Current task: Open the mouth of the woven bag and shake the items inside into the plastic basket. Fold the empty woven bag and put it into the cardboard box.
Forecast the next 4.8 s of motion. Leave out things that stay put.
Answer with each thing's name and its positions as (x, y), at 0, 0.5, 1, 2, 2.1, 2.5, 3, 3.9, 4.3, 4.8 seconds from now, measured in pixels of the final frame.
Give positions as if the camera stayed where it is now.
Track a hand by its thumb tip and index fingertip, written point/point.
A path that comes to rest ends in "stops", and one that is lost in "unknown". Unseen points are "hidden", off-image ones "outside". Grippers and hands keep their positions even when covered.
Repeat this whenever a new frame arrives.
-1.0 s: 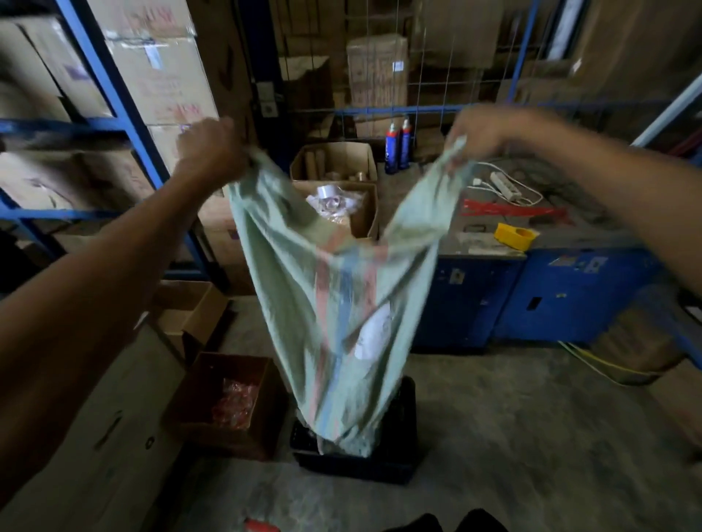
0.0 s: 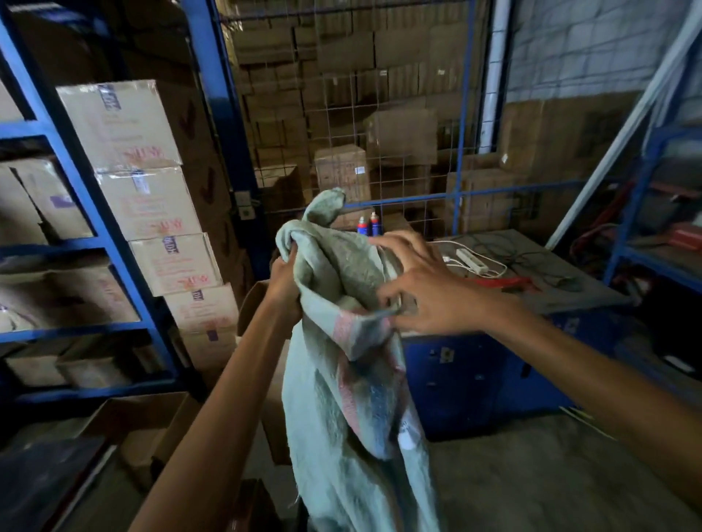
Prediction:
pale green striped woven bag: (351, 373) (366, 337) (381, 300) (371, 317) (386, 335) (392, 371) (360, 371) (377, 337) (264, 395) outside
right hand: (383, 324)/(383, 309) (371, 267)/(419, 204) (396, 263)/(405, 247) (405, 366)/(417, 331) (419, 354)/(434, 312) (389, 319)/(390, 268) (416, 355)/(406, 295) (366, 313)/(372, 267) (256, 378)/(248, 330) outside/(33, 509)

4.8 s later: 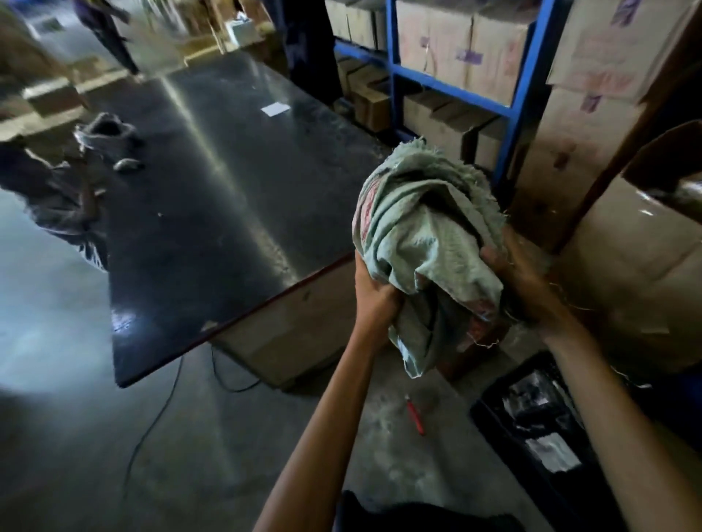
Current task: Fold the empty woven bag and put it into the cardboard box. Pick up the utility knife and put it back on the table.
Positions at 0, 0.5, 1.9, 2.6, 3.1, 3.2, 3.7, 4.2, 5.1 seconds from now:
pale green striped woven bag: (428, 247) (438, 285) (461, 313) stops
red utility knife: (415, 415) (415, 415) (415, 415) (410, 408) (415, 408) (415, 407) (378, 392) (304, 290) (300, 238)
left hand: (416, 263)/(380, 239) (428, 275)/(412, 266) (410, 337)/(402, 331) (361, 444)/(345, 428) (363, 447)/(346, 431) (361, 445)/(346, 433) (340, 419)/(323, 407) (253, 332)/(228, 311) (255, 270)/(237, 256)
right hand: (476, 249)/(480, 212) (447, 278)/(463, 247) (437, 325)/(439, 312) (404, 423)/(415, 414) (415, 416)/(418, 414) (415, 414)/(416, 413) (378, 394)/(374, 396) (307, 304)/(309, 291) (297, 242)/(305, 240)

